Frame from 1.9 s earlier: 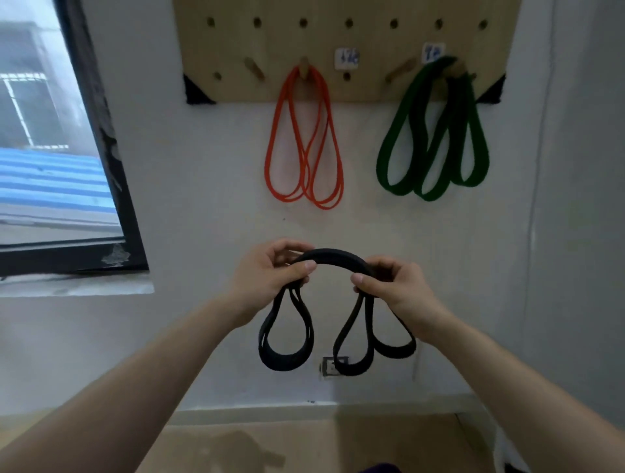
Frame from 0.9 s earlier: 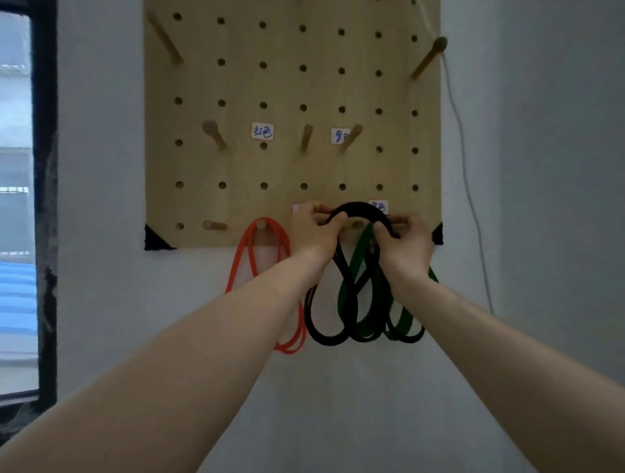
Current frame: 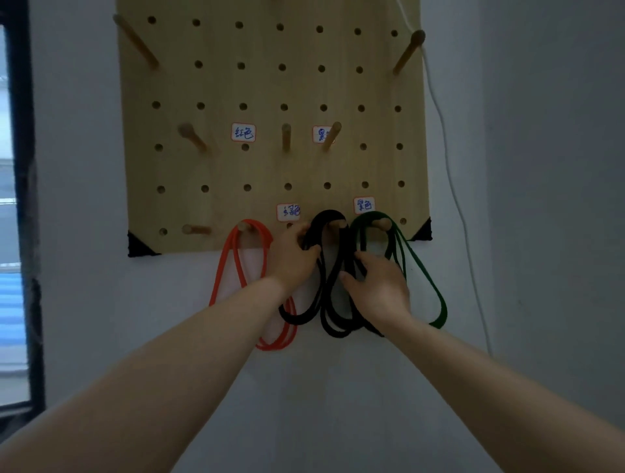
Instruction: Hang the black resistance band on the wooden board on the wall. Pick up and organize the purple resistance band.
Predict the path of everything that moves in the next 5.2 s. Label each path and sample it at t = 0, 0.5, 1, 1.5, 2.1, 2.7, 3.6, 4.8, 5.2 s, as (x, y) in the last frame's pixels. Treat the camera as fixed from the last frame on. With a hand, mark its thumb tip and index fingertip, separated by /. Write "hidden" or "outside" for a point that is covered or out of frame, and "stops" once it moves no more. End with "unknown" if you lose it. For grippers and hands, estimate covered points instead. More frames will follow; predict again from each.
black resistance band: (330, 268) (328, 401) stops
left hand: (316, 248)/(316, 229) outside outside outside outside outside outside outside outside
right hand: (345, 269)/(355, 252) (361, 464)/(361, 462) outside outside outside outside outside outside outside

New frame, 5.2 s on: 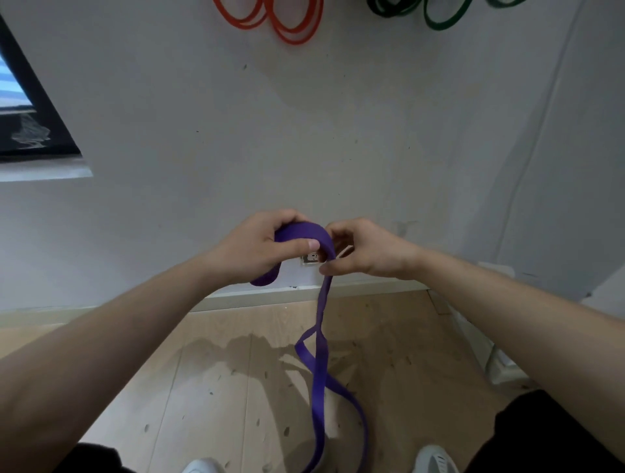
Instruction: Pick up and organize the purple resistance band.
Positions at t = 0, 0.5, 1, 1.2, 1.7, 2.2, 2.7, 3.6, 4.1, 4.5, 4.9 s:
purple resistance band: (319, 327) (333, 294) (348, 293) (337, 301) (338, 274) (359, 248) (337, 303) (335, 269) (337, 277) (322, 312) (314, 288)
left hand: (315, 242)/(317, 233) (265, 194)/(274, 196) (318, 236)/(311, 226) (337, 231)/(327, 225) (306, 167)/(304, 173) (294, 203)/(289, 202) (338, 229)/(334, 215) (315, 208)/(310, 192) (349, 207)/(344, 199) (334, 203)/(327, 200) (326, 245)/(317, 225)
right hand: (322, 269)/(321, 254) (330, 261)/(329, 249) (337, 227)/(335, 196) (328, 245)/(322, 206) (329, 274)/(323, 261) (365, 189)/(365, 180) (333, 239)/(333, 207) (356, 216)/(357, 203) (343, 220)/(338, 193) (342, 265)/(336, 248) (332, 232)/(334, 204)

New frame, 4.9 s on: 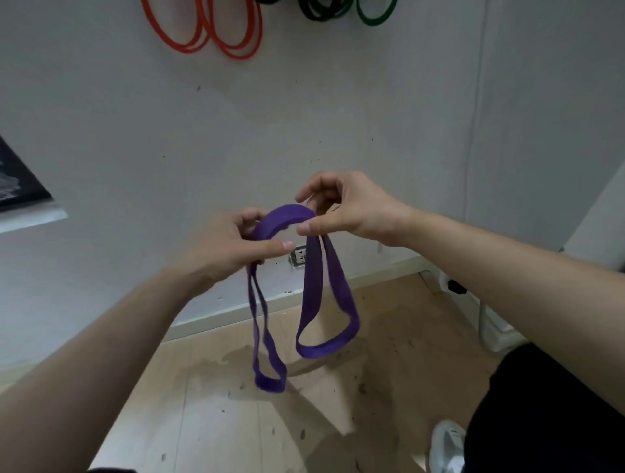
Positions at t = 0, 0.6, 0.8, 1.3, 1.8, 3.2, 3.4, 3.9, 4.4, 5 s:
purple resistance band: (295, 288) (304, 289) (304, 292) (299, 290) (305, 273) (270, 272) (266, 276) (263, 264) (273, 286) (277, 291)
left hand: (297, 245)/(289, 228) (272, 198)/(272, 197) (261, 206)/(256, 206) (313, 235)/(306, 219) (272, 197)/(278, 194) (241, 163)/(242, 162) (225, 164)/(227, 163) (225, 192)/(228, 194) (248, 197)/(250, 195) (281, 235)/(273, 207)
right hand: (303, 232)/(301, 205) (319, 264)/(311, 258) (320, 253)/(313, 249) (303, 236)/(292, 215) (315, 262)/(311, 250) (312, 270)/(308, 260) (316, 258)/(312, 258) (358, 168)/(349, 176) (363, 248)/(354, 240) (280, 222)/(277, 218)

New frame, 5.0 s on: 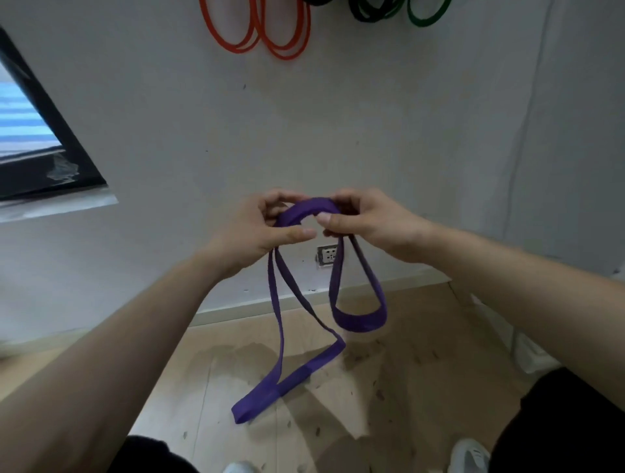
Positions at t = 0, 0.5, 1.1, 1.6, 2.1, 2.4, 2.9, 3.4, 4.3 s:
purple resistance band: (308, 288) (335, 237) (316, 268) (302, 281) (313, 285) (326, 281) (312, 270) (307, 271) (315, 300)
left hand: (316, 233)/(310, 205) (301, 275)/(300, 260) (278, 189)/(279, 187) (310, 207)/(305, 199) (305, 217)/(306, 205) (303, 187)/(305, 178) (250, 166)/(256, 160) (204, 224)/(214, 218) (329, 292)/(318, 274)
right hand: (316, 220)/(313, 216) (396, 128)/(385, 132) (366, 274)/(362, 263) (312, 220)/(306, 202) (315, 245)/(309, 224) (307, 289)/(299, 264) (310, 299)/(303, 279) (328, 287)/(323, 274) (324, 283)/(326, 251)

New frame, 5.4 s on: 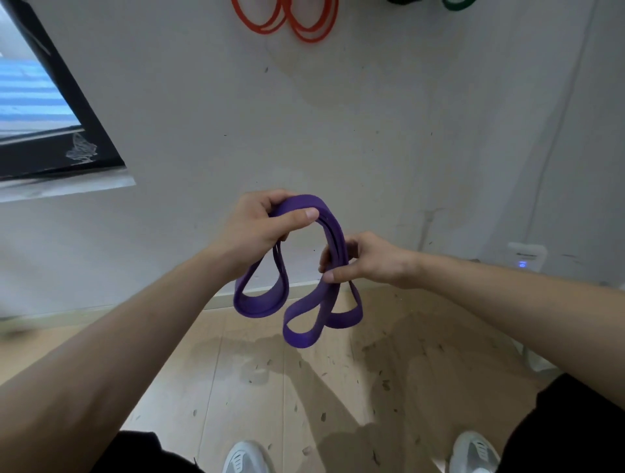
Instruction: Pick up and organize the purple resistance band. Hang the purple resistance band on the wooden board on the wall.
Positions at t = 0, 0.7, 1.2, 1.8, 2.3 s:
purple resistance band: (305, 263) (283, 162) outside outside outside
left hand: (313, 212)/(313, 212) (244, 128)/(243, 125) outside outside outside
right hand: (326, 278)/(325, 267) (312, 83)/(316, 75) outside outside outside

